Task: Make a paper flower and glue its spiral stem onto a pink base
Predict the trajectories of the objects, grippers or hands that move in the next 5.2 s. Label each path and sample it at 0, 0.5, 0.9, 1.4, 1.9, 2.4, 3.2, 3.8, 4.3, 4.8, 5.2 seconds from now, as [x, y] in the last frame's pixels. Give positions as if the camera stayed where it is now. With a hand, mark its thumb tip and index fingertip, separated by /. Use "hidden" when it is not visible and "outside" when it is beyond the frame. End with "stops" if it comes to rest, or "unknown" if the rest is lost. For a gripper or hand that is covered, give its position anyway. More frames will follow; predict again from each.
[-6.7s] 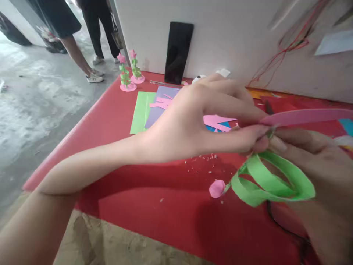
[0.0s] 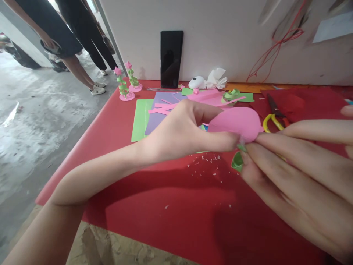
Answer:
paper flower with green spiral stem: [238, 160] [240, 158] [272, 168] [272, 177] [264, 177] [288, 194] [273, 195] [285, 204] [276, 180] [254, 172] [262, 163]
round pink paper base: [236, 125] [236, 124] [265, 102] [269, 108] [280, 112] [296, 115] [264, 126] [269, 132] [285, 112] [257, 134] [253, 116]
left hand: [248, 133]/[236, 145] [245, 136]/[243, 144] [259, 119]/[258, 137] [249, 130]/[243, 135] [253, 135]/[238, 138] [255, 134]/[253, 135] [250, 135]/[226, 153] [242, 133]/[225, 153] [239, 122]/[271, 131] [260, 140]/[277, 120] [245, 116]/[252, 124]

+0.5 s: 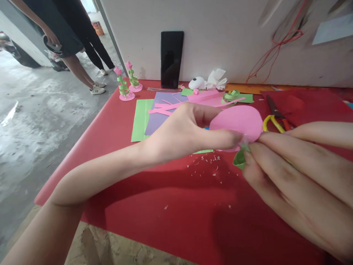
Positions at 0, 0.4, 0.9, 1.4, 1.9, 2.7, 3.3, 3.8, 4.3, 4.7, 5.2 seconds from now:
paper flower with green spiral stem: [240, 158] [272, 168] [272, 178] [264, 178] [287, 195] [272, 196] [285, 205] [276, 181] [254, 173] [262, 163] [234, 140]
round pink paper base: [236, 125] [265, 103] [269, 109] [280, 114] [295, 117] [264, 127] [269, 133] [285, 113] [257, 135] [253, 117] [269, 105]
left hand: [245, 137]/[242, 145] [260, 120]/[258, 138] [249, 131]/[243, 136] [253, 135]/[238, 139] [255, 135]/[253, 135] [250, 135]/[226, 154] [242, 134]/[225, 154] [239, 123]/[271, 132] [260, 141]/[276, 122] [245, 117]/[252, 125] [233, 111]/[258, 86]

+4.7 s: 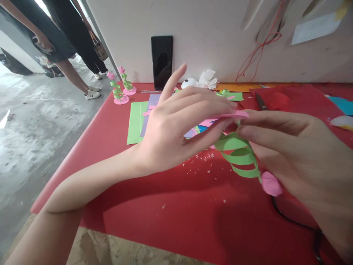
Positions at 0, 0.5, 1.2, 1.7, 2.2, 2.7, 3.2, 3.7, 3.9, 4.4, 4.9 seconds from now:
paper flower with green spiral stem: [243, 156] [220, 136] [229, 130] [219, 140] [215, 141] [215, 137] [224, 139] [226, 140] [239, 140] [237, 160] [197, 173]
round pink paper base: [233, 115] [247, 103] [266, 88] [244, 97] [243, 91] [248, 105] [264, 106] [269, 100] [288, 101] [275, 121] [234, 99]
scissors with yellow and red handles: [262, 105] [262, 105] [262, 105] [262, 105] [262, 105] [262, 105] [262, 105] [262, 105] [262, 105] [262, 105] [264, 112]
left hand: [226, 115]/[233, 122] [217, 110]/[235, 87] [228, 125]/[231, 134] [233, 134]/[229, 140] [232, 131]/[219, 143] [226, 136]/[218, 148] [226, 137]/[227, 149] [237, 137]/[236, 146] [246, 142]/[242, 148] [241, 157]/[238, 165] [201, 164]/[197, 173]

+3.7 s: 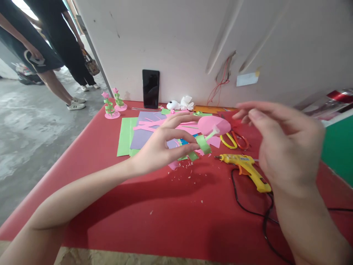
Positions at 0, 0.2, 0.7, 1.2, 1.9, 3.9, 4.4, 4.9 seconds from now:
paper flower with green spiral stem: [195, 149] [200, 148] [201, 162] [178, 174] [168, 175] [182, 129] stops
round pink paper base: [214, 125] [220, 127] [216, 137] [203, 121] hidden hidden hidden hidden
scissors with yellow and red handles: [231, 135] [231, 135] [231, 135] [229, 133] [228, 132] hidden [237, 162] [246, 157]
left hand: [200, 146]/[200, 153] [204, 150]/[203, 154] [203, 160]/[202, 165] [180, 168]/[178, 175] [170, 173]/[169, 179] [169, 124]/[151, 130] [185, 126]/[161, 130] [176, 125]/[169, 138]
right hand: [252, 111]/[239, 105] [250, 113]/[245, 106] [223, 139]/[218, 141] [203, 123]/[202, 127] [224, 132]/[229, 132] unknown

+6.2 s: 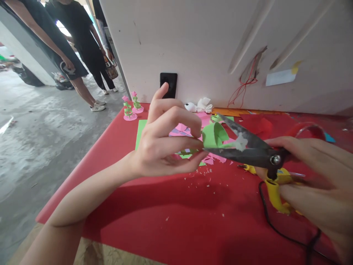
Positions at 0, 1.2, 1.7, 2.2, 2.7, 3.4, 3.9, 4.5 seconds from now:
paper flower with green spiral stem: [210, 138] [201, 142] [200, 142] [203, 143] [203, 144] [196, 148] [201, 145] [202, 143]
scissors with yellow and red handles: [275, 159] [262, 153] [256, 156] [259, 160] [258, 159] [250, 158] [258, 152] [271, 149]
left hand: [205, 145]/[196, 152] [195, 140]/[193, 150] [194, 140]/[194, 149] [198, 141]/[195, 152] [200, 144]/[198, 153] [199, 143]/[198, 150] [199, 141]/[201, 153] [197, 137]/[197, 148]
right hand: [285, 168]/[268, 145] [267, 160]/[257, 147] [246, 163]/[249, 154] [245, 168]/[242, 168] [245, 174]/[243, 171] [242, 160]/[245, 153] [257, 163]/[243, 143] [267, 160]/[253, 138]

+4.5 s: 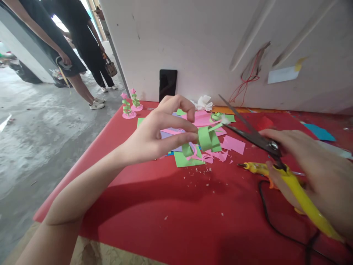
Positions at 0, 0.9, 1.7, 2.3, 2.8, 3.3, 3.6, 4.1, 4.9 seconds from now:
paper flower with green spiral stem: [202, 141] [202, 152] [202, 157] [200, 157] [197, 159] [195, 157] [194, 157] [193, 155] [192, 143]
scissors with yellow and red handles: [273, 148] [262, 158] [260, 165] [257, 164] [251, 165] [257, 167] [257, 168] [255, 169] [264, 160]
left hand: [197, 135]/[197, 146] [196, 145]/[198, 154] [194, 148]/[195, 161] [196, 147]/[196, 159] [194, 149]/[191, 162] [189, 146]/[187, 158] [189, 145]/[187, 157] [191, 143]/[186, 158] [190, 136]/[189, 146]
right hand: [269, 159]/[255, 137] [276, 164]/[254, 151] [253, 171]/[246, 165] [239, 170]/[248, 180] [241, 171]/[237, 175] [245, 173]/[244, 181] [246, 173]/[251, 185] [241, 174]/[243, 180] [248, 168]/[243, 169]

